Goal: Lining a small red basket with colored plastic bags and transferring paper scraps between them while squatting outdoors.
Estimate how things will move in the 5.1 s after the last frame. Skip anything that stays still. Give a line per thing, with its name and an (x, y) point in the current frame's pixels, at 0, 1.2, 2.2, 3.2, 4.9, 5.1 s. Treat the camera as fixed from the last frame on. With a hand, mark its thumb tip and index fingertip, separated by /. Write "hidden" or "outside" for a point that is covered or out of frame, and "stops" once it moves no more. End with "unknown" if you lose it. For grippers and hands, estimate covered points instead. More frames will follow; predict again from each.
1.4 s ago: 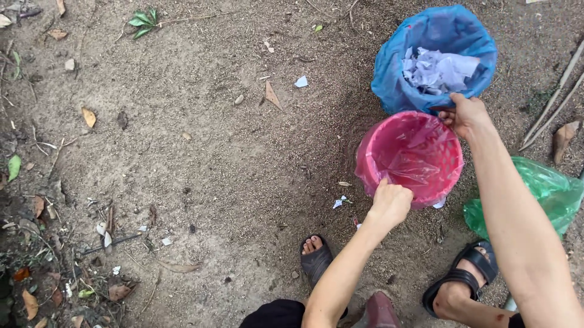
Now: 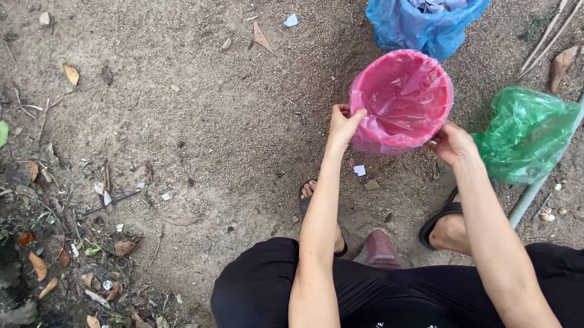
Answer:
pink plastic bag: (401, 102) (423, 95) (425, 118) (375, 56) (277, 95) (277, 95)
red plastic basket: (401, 102) (419, 97) (363, 107) (363, 107) (405, 101) (379, 101)
green plastic bag: (527, 135) (527, 135) (527, 135) (527, 135) (524, 91) (457, 95)
left hand: (363, 108)/(351, 104) (366, 108)/(357, 87) (375, 115)/(376, 92) (343, 88)/(340, 54) (384, 88)/(370, 76) (372, 82)/(380, 77)
right hand: (437, 118)/(431, 118) (482, 101)/(477, 97) (461, 113)/(471, 102) (456, 109)/(454, 93) (547, 125)/(537, 127) (419, 140)/(413, 125)

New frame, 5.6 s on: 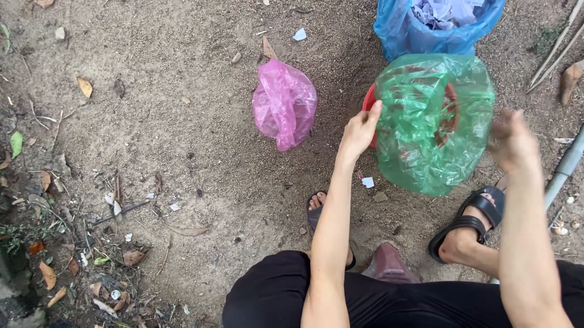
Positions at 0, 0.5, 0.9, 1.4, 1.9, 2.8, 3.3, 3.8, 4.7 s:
red plastic basket: (401, 111) (401, 111) (401, 111) (401, 111) (412, 118) (414, 114) (412, 114) (413, 111) (416, 142)
green plastic bag: (433, 122) (425, 119) (406, 117) (398, 133) (406, 125) (402, 122) (402, 118) (401, 118) (401, 137)
blue plastic bag: (438, 29) (438, 29) (438, 29) (438, 29) (438, 29) (438, 29) outside outside (494, 97)
red plastic basket: hidden hidden hidden (446, 8) (446, 8) (446, 8) (446, 2) outside (490, 86)
white paper scraps: (446, 13) (446, 13) (446, 13) (446, 13) (446, 13) (446, 13) (446, 13) outside (402, 133)
left hand: (376, 102)/(374, 115) (386, 107)/(388, 104) (348, 102)/(341, 100) (331, 113)/(320, 110) (374, 116)/(361, 83) (372, 106)/(367, 74) (366, 115)/(364, 92) (367, 117)/(364, 94) (373, 86)/(393, 72)
right hand: (514, 109)/(501, 109) (464, 113)/(456, 110) (461, 112)/(448, 111) (477, 119)/(483, 110) (439, 120)/(456, 96) (479, 86)/(475, 83) (480, 25)/(459, 39) (472, 50)/(473, 47) (498, 122)/(494, 106)

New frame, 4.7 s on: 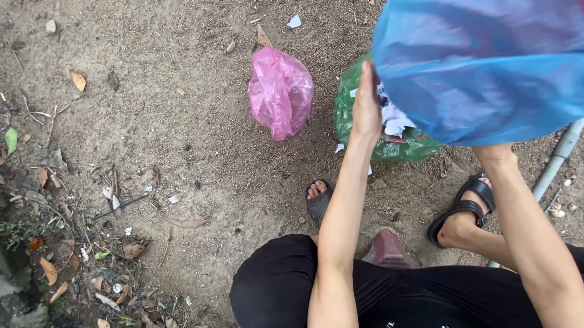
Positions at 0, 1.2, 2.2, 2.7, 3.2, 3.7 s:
red plastic basket: (394, 123) (394, 123) outside outside outside outside
green plastic bag: (388, 123) (388, 123) (393, 1) outside outside outside
blue plastic bag: (479, 68) (519, 90) (509, 95) (402, 113) (399, 114) (402, 99)
red plastic basket: (479, 64) (511, 95) (509, 97) (409, 112) (408, 113) (408, 98)
white paper scraps: (394, 115) (406, 96) outside outside outside outside
left hand: (363, 66)/(384, 53) (394, 107)/(388, 91) (363, 26)/(350, 31) outside/(374, 10) (411, 11)/(382, 14) (344, 86)/(338, 96)
right hand: (488, 100)/(483, 84) (484, 111)/(479, 113) (477, 120)/(484, 112) (403, 164)/(388, 146) (399, 164)/(389, 153) (401, 148)/(389, 134)

